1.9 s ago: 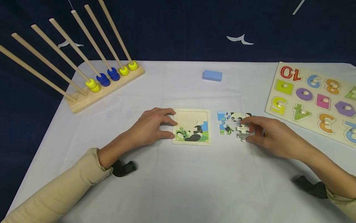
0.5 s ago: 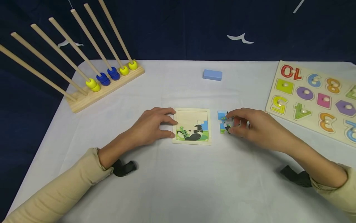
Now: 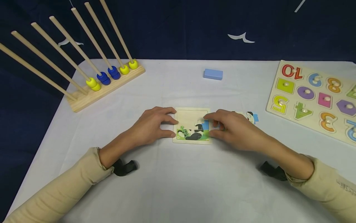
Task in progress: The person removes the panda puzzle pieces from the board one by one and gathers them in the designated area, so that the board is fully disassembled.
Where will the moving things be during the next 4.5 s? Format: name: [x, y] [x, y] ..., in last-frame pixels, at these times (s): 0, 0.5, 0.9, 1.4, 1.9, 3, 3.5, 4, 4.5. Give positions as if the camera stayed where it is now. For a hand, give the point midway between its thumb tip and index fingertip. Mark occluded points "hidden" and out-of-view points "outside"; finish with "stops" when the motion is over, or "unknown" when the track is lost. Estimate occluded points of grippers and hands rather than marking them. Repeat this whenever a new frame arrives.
blue sky and panda arm puzzle piece: [203, 125] [203, 126] [203, 125] [203, 125] [203, 123] [241, 128] [257, 128] stops
right hand: [210, 127] [205, 129] [205, 127] [206, 126] [206, 124] [244, 130] [258, 131] stops

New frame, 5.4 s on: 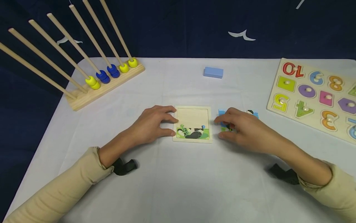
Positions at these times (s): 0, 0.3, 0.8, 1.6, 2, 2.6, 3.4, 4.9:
green bamboo and panda foot corner piece: [182, 133] [182, 133] [182, 133] [182, 133] [182, 133] [187, 135] [216, 139] [228, 143]
right hand: [220, 130] [196, 135] [188, 133] [188, 132] [189, 131] [194, 132] [223, 137] [234, 139]

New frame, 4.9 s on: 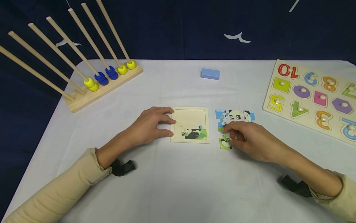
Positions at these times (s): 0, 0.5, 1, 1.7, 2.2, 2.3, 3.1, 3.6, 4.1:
panda belly and leg puzzle piece: [190, 134] [190, 134] [190, 134] [190, 134] [190, 134] [191, 134] [191, 135] [195, 135] [208, 135]
right hand: [231, 139] [229, 138] [211, 137] [197, 137] [198, 137] [199, 137] [200, 135] [204, 135] [216, 135]

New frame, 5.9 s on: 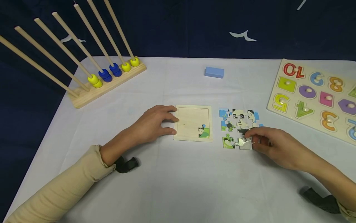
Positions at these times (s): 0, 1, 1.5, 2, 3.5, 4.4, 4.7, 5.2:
green grass and blue corner piece: [205, 133] [205, 133] [205, 133] [204, 132] [204, 132] [204, 133] [209, 133] [224, 136]
right hand: [252, 143] [231, 140] [207, 134] [207, 134] [209, 132] [208, 132] [213, 131] [227, 133]

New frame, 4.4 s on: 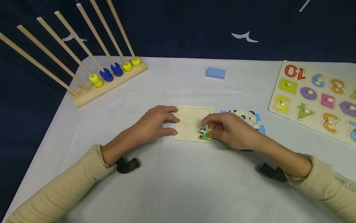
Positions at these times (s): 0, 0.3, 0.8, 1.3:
green grass and blue corner piece: [206, 134] [210, 134] [226, 137] [246, 143]
right hand: [210, 133] [214, 132] [228, 134] [246, 138]

